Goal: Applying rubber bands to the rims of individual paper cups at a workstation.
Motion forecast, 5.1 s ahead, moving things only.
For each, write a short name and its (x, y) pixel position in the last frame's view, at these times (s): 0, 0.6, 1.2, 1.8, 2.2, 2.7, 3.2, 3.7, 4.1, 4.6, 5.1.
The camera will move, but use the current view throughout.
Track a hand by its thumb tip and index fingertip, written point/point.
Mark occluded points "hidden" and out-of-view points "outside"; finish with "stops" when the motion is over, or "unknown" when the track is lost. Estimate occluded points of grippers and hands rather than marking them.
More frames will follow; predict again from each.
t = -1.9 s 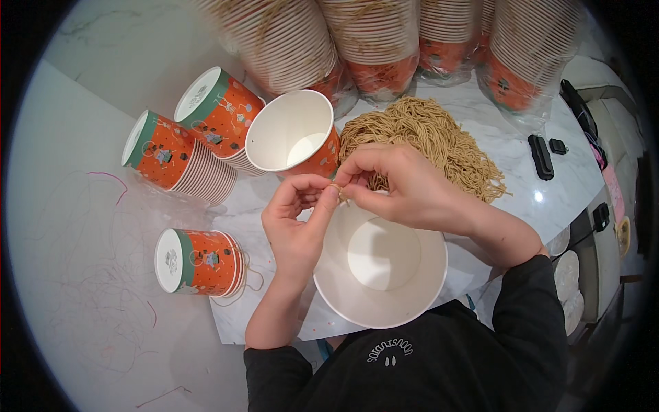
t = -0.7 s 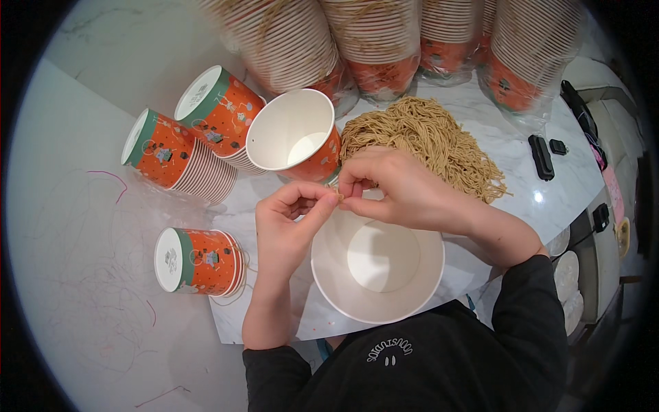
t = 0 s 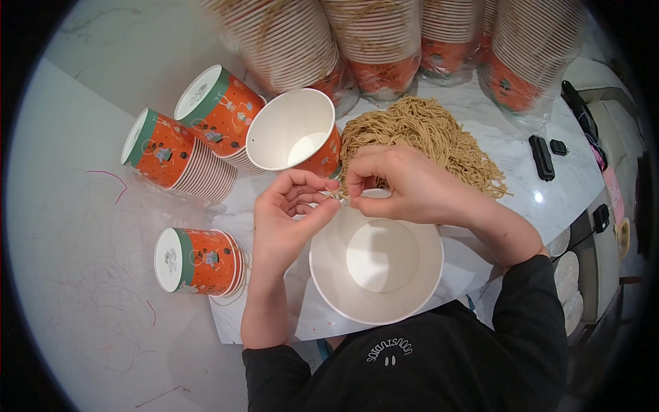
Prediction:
orange paper cup: (377, 259) (378, 265) (378, 271) (397, 274) (393, 271) (393, 278) (398, 282) (393, 276) (392, 279) (398, 275) (326, 252)
piece of tan twine: (341, 195) (332, 205) (323, 203) (350, 211) (334, 212) (338, 212) (337, 214) (336, 213) (337, 226) (308, 229) (353, 279)
left hand: (335, 200)/(326, 189) (319, 206)/(312, 193) (308, 199)/(304, 189) (344, 229)/(348, 221) (328, 216)/(329, 215) (326, 210)/(326, 207) (324, 213)/(330, 202) (328, 213)/(323, 192) (327, 228)/(309, 207) (257, 225)/(236, 211) (325, 292)/(325, 273)
right hand: (362, 204)/(366, 193) (367, 211)/(368, 201) (374, 219)/(374, 208) (375, 218)/(375, 209) (382, 214)/(383, 205) (349, 229)/(358, 216) (355, 227)/(366, 220) (348, 224)/(356, 211) (350, 236)/(349, 226) (364, 222)/(365, 215) (357, 301)/(314, 264)

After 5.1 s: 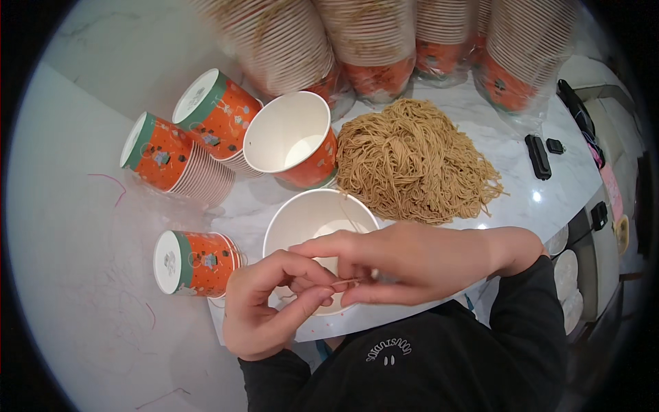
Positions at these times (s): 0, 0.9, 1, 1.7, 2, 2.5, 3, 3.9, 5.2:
orange paper cup: (319, 237) (319, 237) (319, 237) (337, 268) (359, 249) (364, 224) (355, 227) (360, 244) (372, 266)
piece of tan twine: (348, 280) (352, 241) (354, 242) (361, 233) (346, 214) (351, 191) (353, 193) (356, 197) (335, 286)
left hand: (320, 293)/(320, 274) (303, 274)/(311, 254) (298, 277)/(305, 255) (312, 283)/(301, 257) (331, 242)/(324, 199) (336, 228)/(333, 180) (318, 208)/(330, 176) (326, 217)/(325, 213) (335, 227)/(331, 208)
right hand: (351, 302)/(308, 266) (343, 265)/(343, 253) (348, 263)/(349, 252) (385, 227)/(371, 218) (368, 229)/(366, 214) (374, 195)/(368, 186) (365, 200)/(367, 188) (369, 199)/(360, 186) (356, 221)/(352, 215)

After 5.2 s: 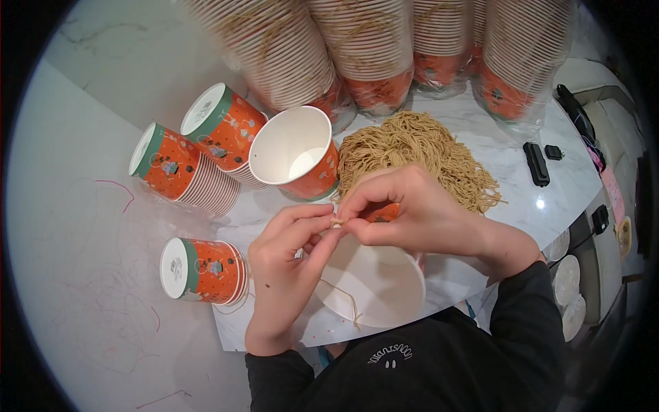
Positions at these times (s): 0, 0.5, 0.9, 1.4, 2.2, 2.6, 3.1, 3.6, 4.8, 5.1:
orange paper cup: (371, 270) (373, 266) (366, 274) (381, 281) (371, 280) (371, 279) (370, 280) (370, 280) (361, 277) (361, 281)
piece of tan twine: (336, 288) (339, 262) (333, 273) (356, 291) (341, 279) (344, 280) (345, 281) (327, 298) (333, 281) (327, 285)
left hand: (337, 233)/(334, 215) (324, 240)/(317, 239) (325, 223)/(324, 223) (334, 240)/(329, 236) (325, 219)/(323, 213) (331, 221)/(333, 207) (323, 216)/(328, 208) (330, 213)/(338, 213) (326, 206)/(321, 198) (323, 203)/(318, 195)
right hand: (357, 228)/(353, 222) (353, 220)/(351, 214) (373, 250)/(363, 240) (360, 226)/(359, 223) (343, 210)/(348, 203) (347, 223)/(346, 213) (346, 227)/(347, 218) (352, 228)/(350, 216) (340, 201)/(340, 196) (335, 194)/(332, 193)

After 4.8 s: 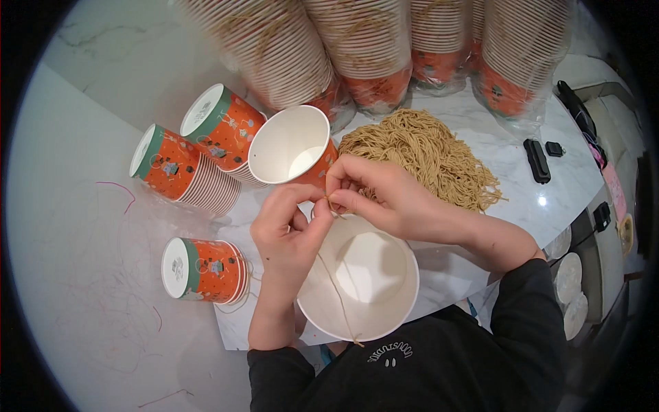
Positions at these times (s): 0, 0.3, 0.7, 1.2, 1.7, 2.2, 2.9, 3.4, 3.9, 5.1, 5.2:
orange paper cup: (359, 276) (359, 280) (363, 277) (362, 269) (358, 268) (358, 270) (358, 272) (357, 268) (357, 278) (154, 257) (167, 253)
piece of tan twine: (332, 280) (325, 284) (335, 283) (339, 280) (328, 283) (326, 286) (325, 285) (317, 287) (338, 280) hidden hidden
left hand: (324, 205)/(319, 198) (321, 203)/(315, 195) (322, 206)/(315, 195) (319, 203)/(311, 199) (317, 215)/(319, 206) (327, 216)/(320, 204) (323, 212)/(320, 205) (313, 221)/(306, 219) (317, 239)/(304, 228) (192, 319)/(180, 324) (207, 314)/(186, 311)
right hand: (337, 200)/(338, 196) (331, 194)/(329, 192) (331, 198)/(331, 196) (333, 199)/(333, 198) (329, 200)/(332, 205) (329, 205)/(331, 207) (330, 210)/(332, 207) (338, 203)/(333, 192) (333, 243)/(335, 235) (179, 236)/(160, 205) (192, 235)/(172, 207)

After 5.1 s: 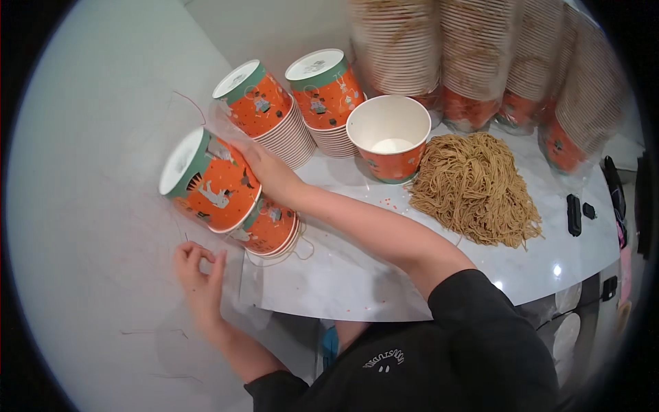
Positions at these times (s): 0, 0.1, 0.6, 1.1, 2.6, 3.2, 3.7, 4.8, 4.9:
orange paper cup: (213, 182) (226, 184) (259, 206) (269, 198) stops
orange paper cup: (389, 138) (389, 138) (389, 138) (389, 138) (389, 138) (389, 138) (389, 138) (425, 170) (426, 169)
piece of tan twine: hidden hidden hidden hidden hidden (436, 163) (428, 177) hidden hidden
left hand: (222, 260)/(208, 261) (239, 260)/(217, 250) (280, 249)/(234, 233) (394, 211)/(388, 160) (419, 175)/(413, 140) (408, 176)/(407, 178) (420, 174)/(416, 189) (418, 197)/(414, 133) (420, 196)/(415, 133)
right hand: (243, 173)/(237, 136) (255, 178)/(246, 144) (384, 182)/(373, 150) (523, 294)/(518, 274) (447, 148)/(449, 147) (472, 154)/(471, 145) (439, 180)/(436, 173) (446, 174)/(447, 162) (445, 177)/(446, 163)

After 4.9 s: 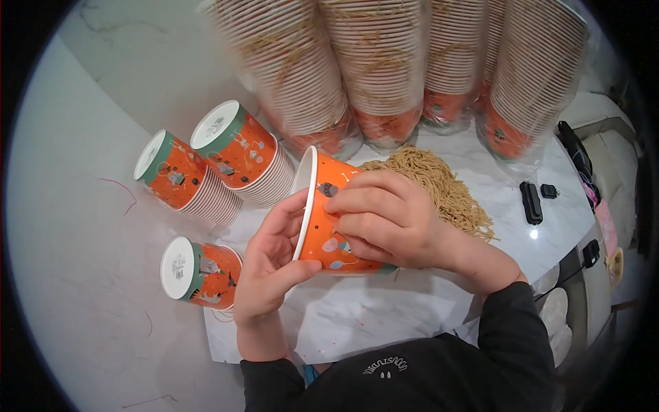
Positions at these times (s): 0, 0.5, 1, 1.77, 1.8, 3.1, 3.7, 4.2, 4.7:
orange paper cup: (342, 214) (341, 213) (345, 208) (348, 215) (348, 215) (374, 287) (377, 314) (378, 322) (363, 292)
piece of tan twine: hidden (345, 223) (347, 203) hidden hidden (344, 239) (315, 249) (288, 258) (313, 234)
left hand: (321, 265)/(312, 190) (313, 241)/(311, 221) (308, 215)/(309, 179) (325, 228)/(333, 196) (325, 226)/(334, 197) (336, 246)/(331, 239) (336, 235)/(343, 239) (246, 217)/(275, 195) (288, 200)/(309, 187)
right hand: (352, 232)/(345, 224) (357, 218)/(352, 214) (359, 203)/(353, 194) (369, 225)/(357, 206) (369, 227)/(357, 207) (357, 234)/(353, 225) (347, 279)/(346, 274) (341, 291)/(337, 286) (334, 227)/(331, 221)

